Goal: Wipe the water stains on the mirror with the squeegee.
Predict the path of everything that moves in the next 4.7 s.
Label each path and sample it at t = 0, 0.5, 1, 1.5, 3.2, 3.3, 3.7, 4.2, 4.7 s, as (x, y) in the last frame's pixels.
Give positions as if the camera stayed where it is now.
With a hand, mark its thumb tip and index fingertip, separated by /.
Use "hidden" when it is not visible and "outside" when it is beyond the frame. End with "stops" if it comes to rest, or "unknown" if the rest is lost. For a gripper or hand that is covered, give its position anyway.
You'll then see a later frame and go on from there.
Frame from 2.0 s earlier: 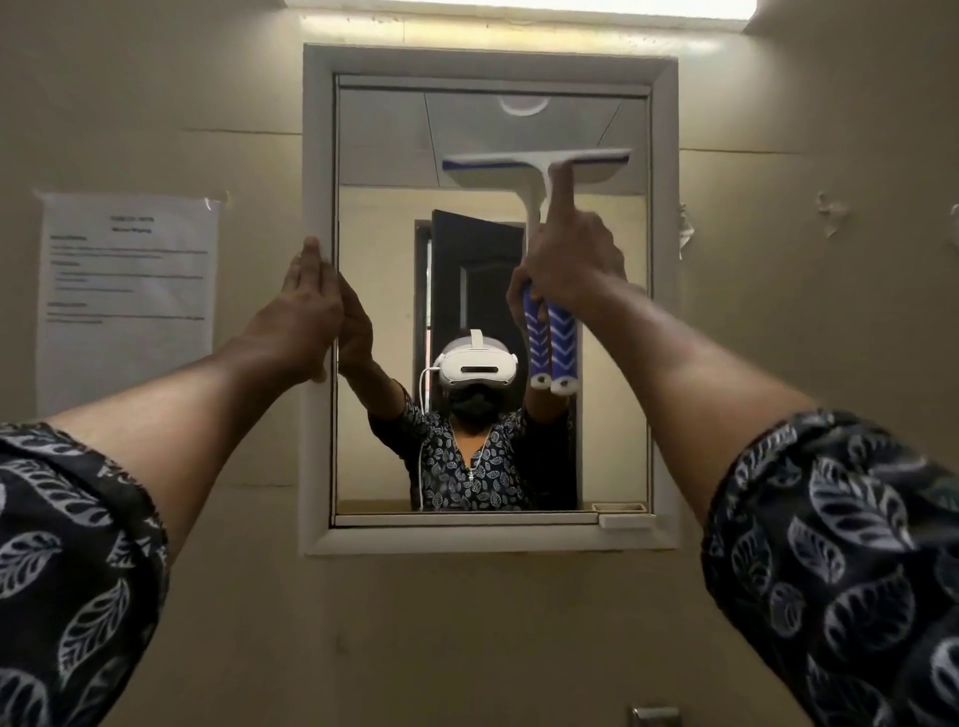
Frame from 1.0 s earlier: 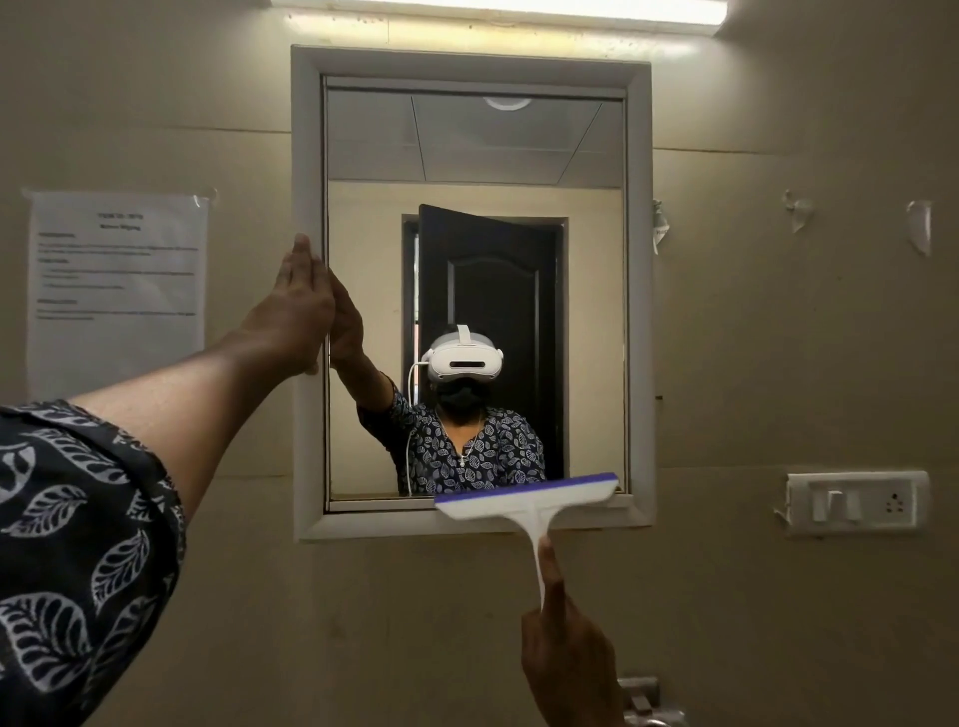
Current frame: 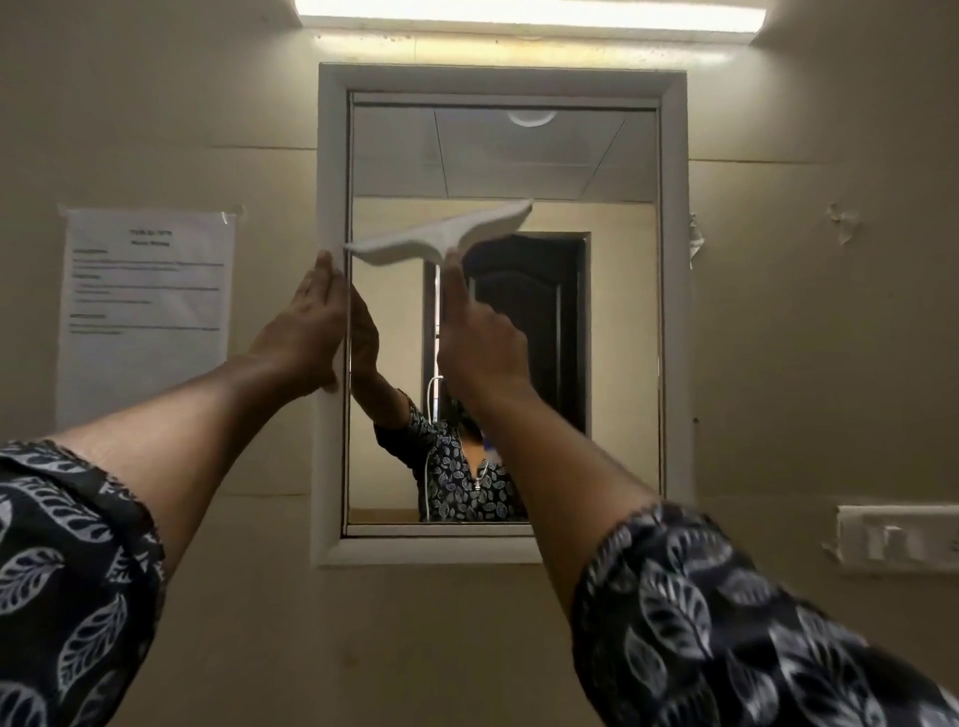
white squeegee with blue handle: (451, 285) (439, 551) (452, 557) (573, 144) (602, 232) (584, 147) (584, 173) (589, 319) (592, 552)
right hand: (449, 327)/(454, 250) (408, 608)/(447, 532) (434, 572)/(449, 473) (555, 154)/(589, 77) (580, 221)/(594, 159) (568, 156)/(577, 96) (568, 157)/(585, 110) (564, 344)/(587, 286) (572, 601)/(586, 514)

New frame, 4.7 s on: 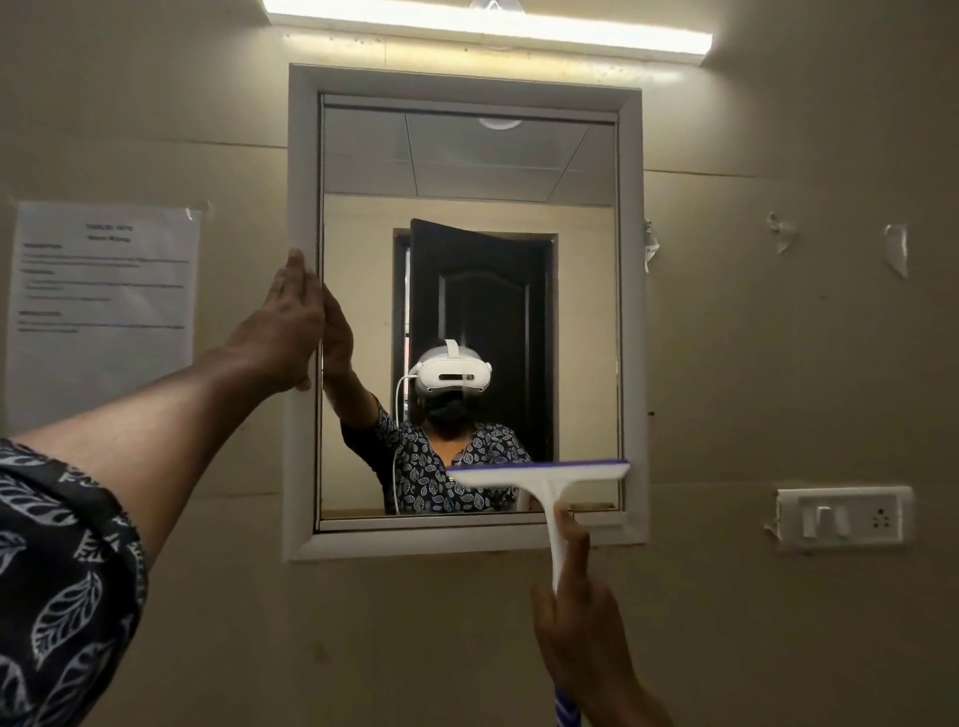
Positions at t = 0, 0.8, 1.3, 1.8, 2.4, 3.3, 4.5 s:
white squeegee with blue handle: (556, 537) (501, 157) (488, 387) (481, 552) (477, 467) (412, 365) (547, 147)
right hand: (537, 583)/(550, 501) (480, 147)/(504, 92) (466, 426)/(498, 360) (461, 604)/(500, 514) (454, 477)/(464, 411) (384, 414)/(406, 333) (526, 147)/(564, 84)

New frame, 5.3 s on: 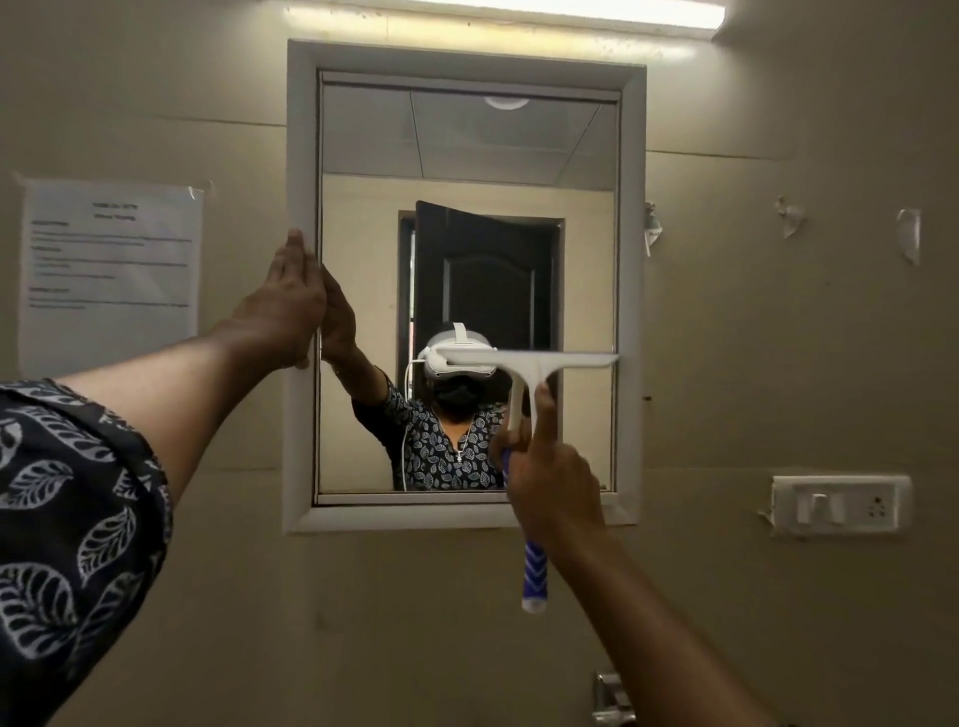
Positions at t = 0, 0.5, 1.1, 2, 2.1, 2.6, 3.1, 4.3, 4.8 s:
white squeegee with blue handle: (535, 415) (542, 554) (496, 130) (471, 361) (467, 387) (467, 513) (454, 264) (415, 494) (488, 362)
right hand: (509, 451)/(538, 385) (525, 603)/(546, 511) (478, 122)/(492, 63) (451, 388)/(485, 324) (446, 416)/(483, 351) (441, 553)/(486, 489) (433, 269)/(453, 202) (392, 542)/(432, 464) (474, 339)/(497, 272)

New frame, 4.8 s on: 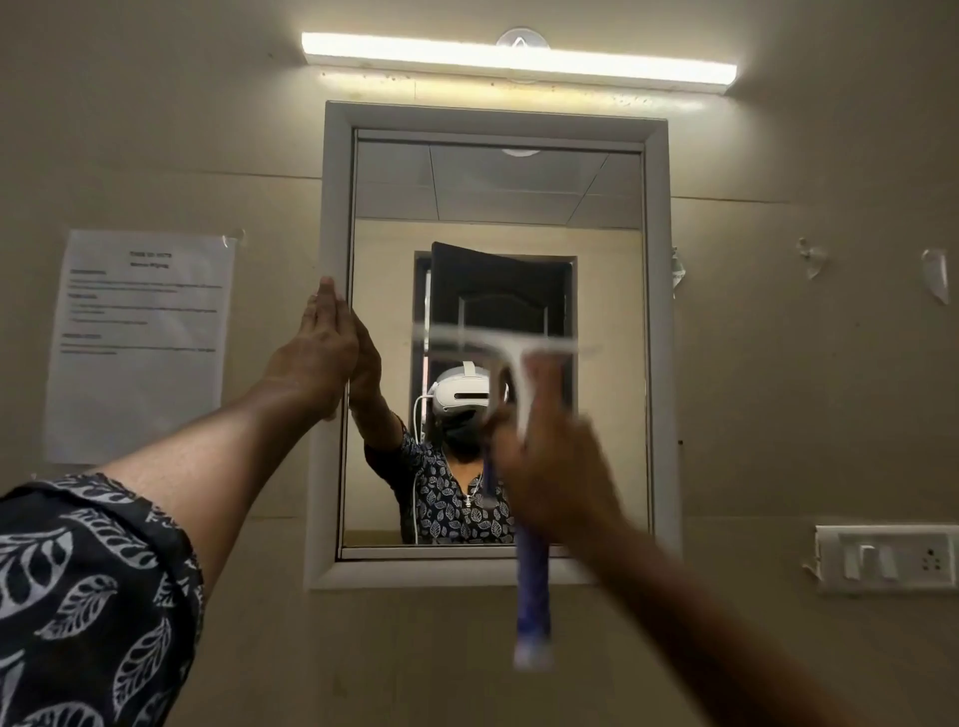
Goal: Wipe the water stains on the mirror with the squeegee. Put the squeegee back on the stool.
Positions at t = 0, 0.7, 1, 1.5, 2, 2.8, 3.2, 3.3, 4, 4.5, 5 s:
white squeegee with blue handle: (526, 412) (575, 279) (575, 376) (577, 526) (581, 592) (591, 526) (584, 444) (586, 473) (899, 694) outside outside
left hand: (324, 397)/(335, 286) (322, 402)/(336, 290) (322, 402)/(335, 289) (322, 402)/(333, 288) (327, 403)/(334, 287) (374, 433)/(323, 331) (454, 501)/(392, 391) (471, 521)/(404, 403) outside/(709, 667) outside outside
right hand: (512, 389)/(534, 321) (550, 293)/(566, 243) (548, 412)/(580, 348) (550, 576)/(595, 506) (558, 644)/(604, 558) (557, 519)/(563, 447) (546, 470)/(570, 448) (556, 490)/(578, 472) outside/(908, 724) outside outside

